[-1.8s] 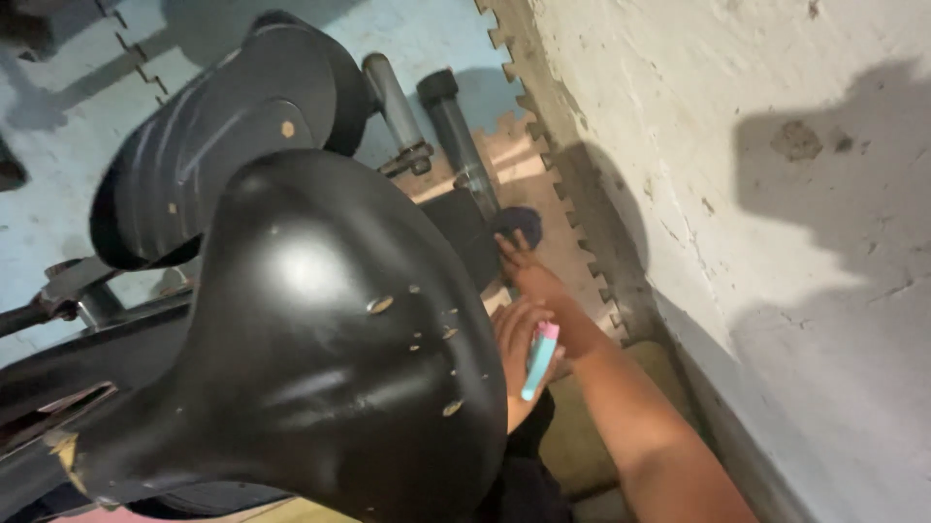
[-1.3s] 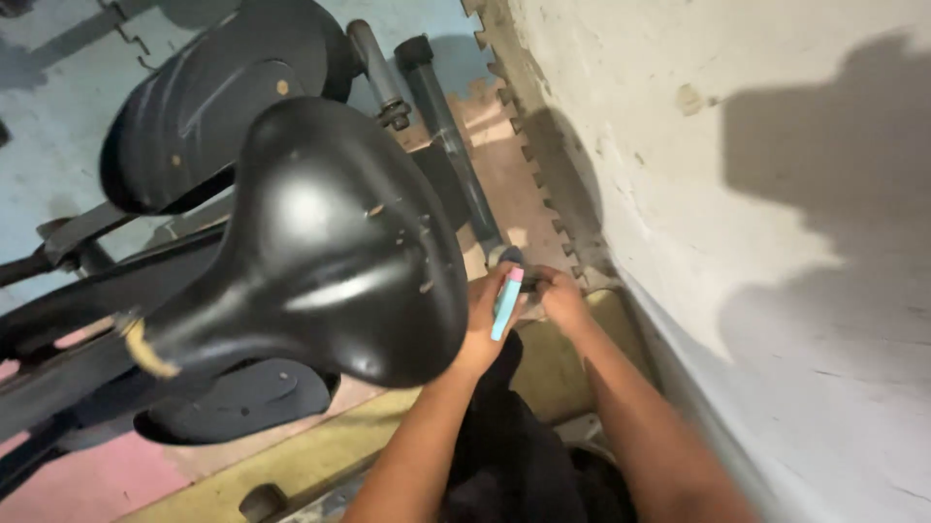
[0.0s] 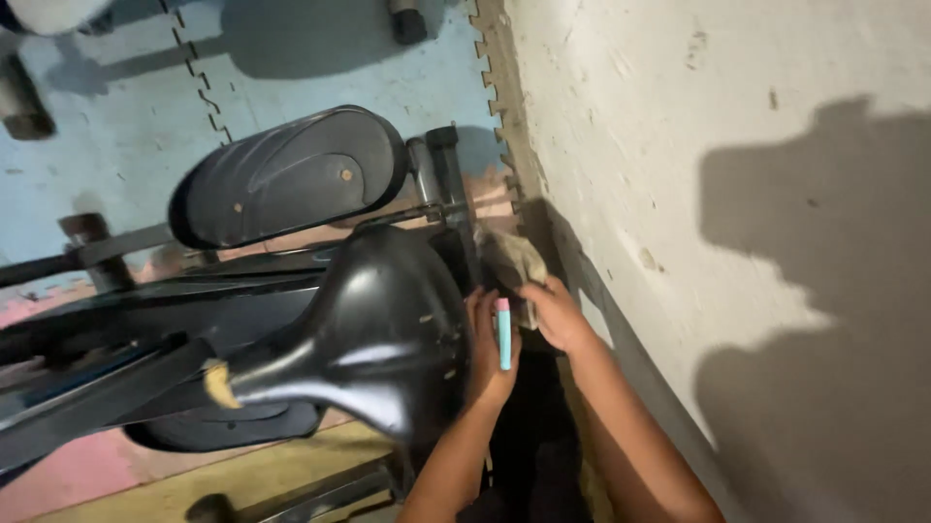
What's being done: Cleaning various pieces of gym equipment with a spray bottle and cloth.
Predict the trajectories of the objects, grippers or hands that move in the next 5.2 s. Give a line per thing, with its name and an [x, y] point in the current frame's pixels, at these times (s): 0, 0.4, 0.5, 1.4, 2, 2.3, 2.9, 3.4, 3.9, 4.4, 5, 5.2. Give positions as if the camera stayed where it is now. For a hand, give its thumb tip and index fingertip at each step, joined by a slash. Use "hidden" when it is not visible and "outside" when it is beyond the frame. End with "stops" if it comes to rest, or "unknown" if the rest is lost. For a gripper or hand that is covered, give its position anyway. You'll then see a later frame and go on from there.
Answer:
white spray bottle with blue and pink nozzle: [503, 336] [478, 285] [480, 278] [462, 317] [460, 391] [459, 399] [422, 518] outside [282, 491] [175, 501] [122, 334] [188, 284]
beige and purple cleaning cloth: [512, 267] [466, 181] [451, 164] [444, 191] [462, 225] [466, 278] [361, 297] [300, 378] [289, 341] [218, 400] [150, 236] [196, 168]
left hand: [509, 331]/[493, 292] [489, 272]/[465, 245] [486, 267]/[464, 242] [470, 307]/[450, 284] [469, 373]/[458, 357] [473, 386]/[454, 366] [433, 496]/[406, 469] [316, 521]/[277, 496] [293, 480]/[255, 453] [213, 475]/[186, 439] [156, 317]/[107, 285] [205, 255]/[143, 251]
right hand: [521, 288]/[511, 276] [482, 202]/[471, 186] [474, 188]/[457, 159] [451, 222]/[444, 215] [458, 257]/[448, 240] [473, 312]/[457, 294] [380, 374]/[328, 347] [367, 421]/[314, 429] [331, 386]/[263, 363] [230, 387]/[223, 373] [178, 240]/[172, 235] [217, 165]/[217, 171]

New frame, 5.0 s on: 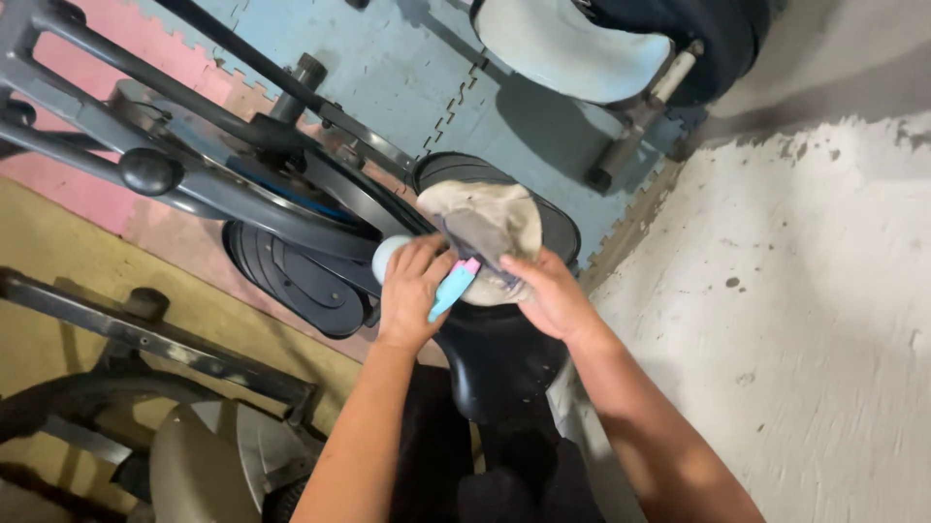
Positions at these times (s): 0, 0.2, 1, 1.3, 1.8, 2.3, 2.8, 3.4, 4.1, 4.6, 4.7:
white spray bottle with blue and pink nozzle: [428, 276] [451, 260] [460, 252] [457, 248] [464, 244] [468, 243] [474, 246] [483, 251] [484, 253] [448, 253] [430, 251]
beige and purple cleaning cloth: [483, 237] [511, 205] [484, 185] [454, 172] [549, 220] [464, 161] [513, 204] [569, 193] [487, 199] [555, 235] [533, 250]
left hand: [451, 283]/[455, 250] [470, 252]/[451, 223] [474, 238]/[445, 206] [475, 238]/[445, 204] [478, 233]/[451, 201] [485, 235]/[453, 200] [489, 235]/[461, 201] [497, 238]/[470, 206] [498, 243]/[473, 208] [463, 237]/[441, 210] [442, 244]/[417, 219]
right hand: [505, 261]/[489, 243] [530, 222]/[514, 213] [506, 217]/[472, 205] [466, 201]/[449, 198] [574, 251]/[546, 242] [476, 191]/[449, 165] [523, 237]/[504, 218] [576, 213]/[570, 205] [476, 220]/[465, 201] [547, 262]/[548, 248] [539, 256]/[537, 242]

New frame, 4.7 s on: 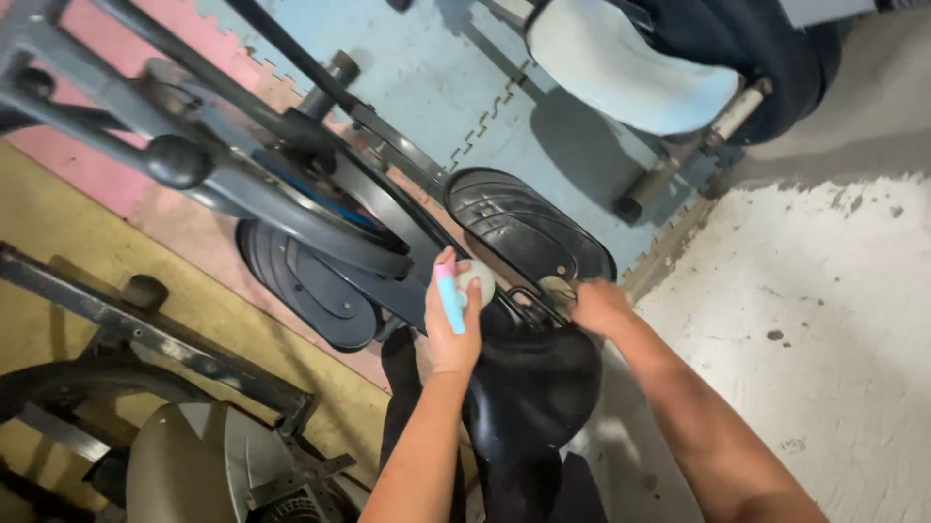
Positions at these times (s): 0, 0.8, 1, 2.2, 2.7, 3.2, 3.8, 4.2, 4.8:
white spray bottle with blue and pink nozzle: [460, 291] [355, 339] [361, 341] [231, 377] [213, 379] [229, 388] [219, 404] [218, 421] [244, 473]
beige and purple cleaning cloth: [559, 293] [356, 155] [395, 197] [232, 224] [298, 284] [401, 310] [310, 329] [359, 306] [344, 422]
left hand: [475, 284]/[451, 251] [370, 339]/[359, 303] [376, 339]/[364, 303] [246, 375]/[222, 342] [227, 383]/[223, 346] [241, 391]/[241, 355] [235, 407]/[231, 368] [232, 425]/[233, 386] [254, 460]/[237, 428]
right hand: [566, 302]/[564, 285] [397, 202]/[354, 189] [438, 236]/[399, 232] [266, 256]/[230, 239] [312, 324]/[294, 289] [390, 343]/[397, 313] [314, 363]/[301, 339] [349, 327]/[347, 310] [355, 423]/[351, 409]

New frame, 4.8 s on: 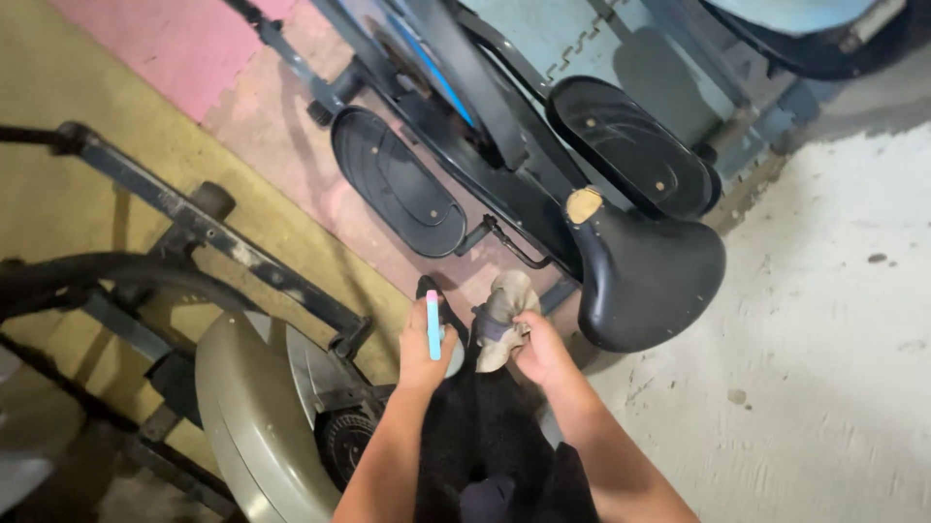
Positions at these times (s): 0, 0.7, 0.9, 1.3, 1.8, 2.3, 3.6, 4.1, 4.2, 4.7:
white spray bottle with blue and pink nozzle: [439, 337] [443, 334] [438, 316] [416, 274] [404, 252] [417, 264] stops
beige and purple cleaning cloth: [503, 317] [497, 282] [486, 266] [458, 199] [404, 140] [426, 207] [488, 212] [442, 178] [432, 154] [434, 180]
left hand: [448, 327]/[436, 296] [440, 304]/[434, 301] [434, 290]/[428, 286] [415, 247]/[409, 245] [405, 226]/[401, 232] [421, 258]/[412, 250] [428, 263]/[418, 246] stops
right hand: [517, 317]/[509, 307] [505, 282]/[503, 269] [490, 270]/[487, 255] [462, 205]/[463, 191] [407, 162]/[403, 149] [447, 227]/[425, 222] [485, 226]/[493, 212] [458, 192]/[447, 175] [446, 171]/[435, 145] [440, 201]/[420, 192]

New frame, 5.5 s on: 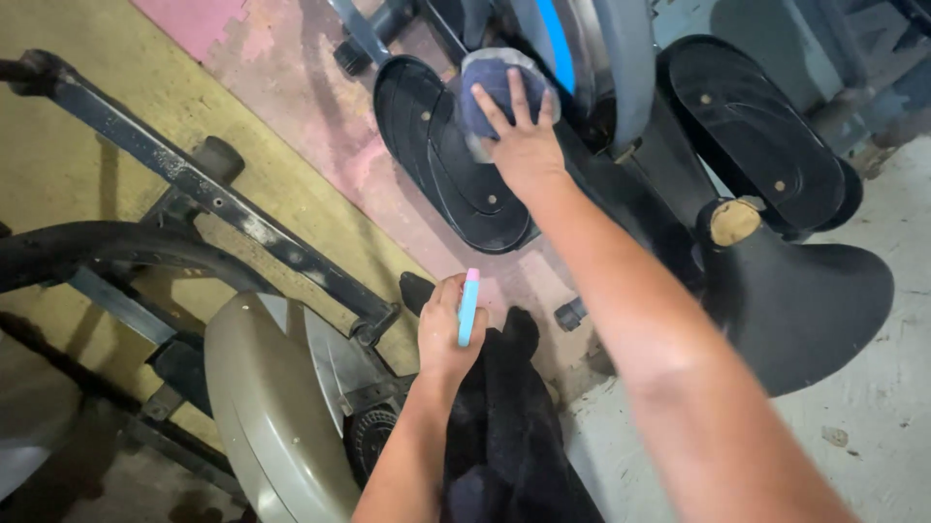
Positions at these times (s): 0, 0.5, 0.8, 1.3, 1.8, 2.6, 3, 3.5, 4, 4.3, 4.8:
white spray bottle with blue and pink nozzle: [465, 312] [469, 332] [489, 367] [438, 496] outside outside outside [530, 346] [559, 73] [548, 59] [577, 1]
beige and purple cleaning cloth: [505, 99] [605, 218] [624, 269] [548, 419] outside outside outside [662, 225] [603, 93] [584, 75] outside
left hand: [476, 305]/[469, 277] [487, 329]/[480, 293] [512, 369]/[502, 327] [486, 507]/[480, 470] outside outside outside [593, 334]/[603, 188] [606, 67]/outside [590, 44]/outside outside
right hand: [494, 150]/[473, 134] [595, 272]/[600, 260] [602, 315]/[591, 308] [596, 465]/[571, 430] outside outside outside [680, 220]/[651, 228] [601, 70]/[586, 80] [572, 61]/[561, 68] outside

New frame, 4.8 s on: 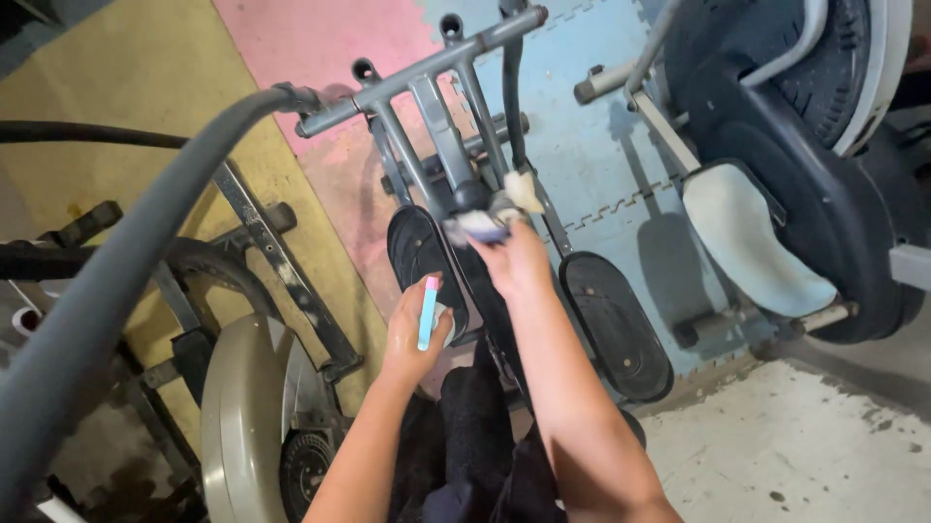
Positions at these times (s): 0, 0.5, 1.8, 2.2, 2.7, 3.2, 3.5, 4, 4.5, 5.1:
white spray bottle with blue and pink nozzle: [431, 317] [433, 303] [467, 238] [464, 233] [467, 236] [463, 243] [446, 256] [403, 325] [402, 338] [357, 369]
beige and purple cleaning cloth: [495, 214] [451, 184] [468, 53] [499, 156] [503, 56] [529, 29] [457, 60] [416, 137] [463, 237] [400, 297]
left hand: [446, 312]/[436, 276] [450, 299]/[436, 264] [494, 234]/[502, 208] [496, 223]/[503, 202] [497, 224]/[504, 204] [496, 233]/[501, 213] [493, 266]/[495, 222] [410, 321]/[405, 292] [411, 335]/[410, 311] [370, 352]/[352, 315]
right hand: [510, 216]/[498, 204] [439, 196]/[455, 175] [484, 78]/[476, 52] [511, 188]/[503, 164] [520, 88]/[514, 55] [524, 46]/[536, 13] [429, 80]/[471, 51] [402, 175]/[420, 165] [452, 238]/[466, 242] [439, 281]/[398, 272]

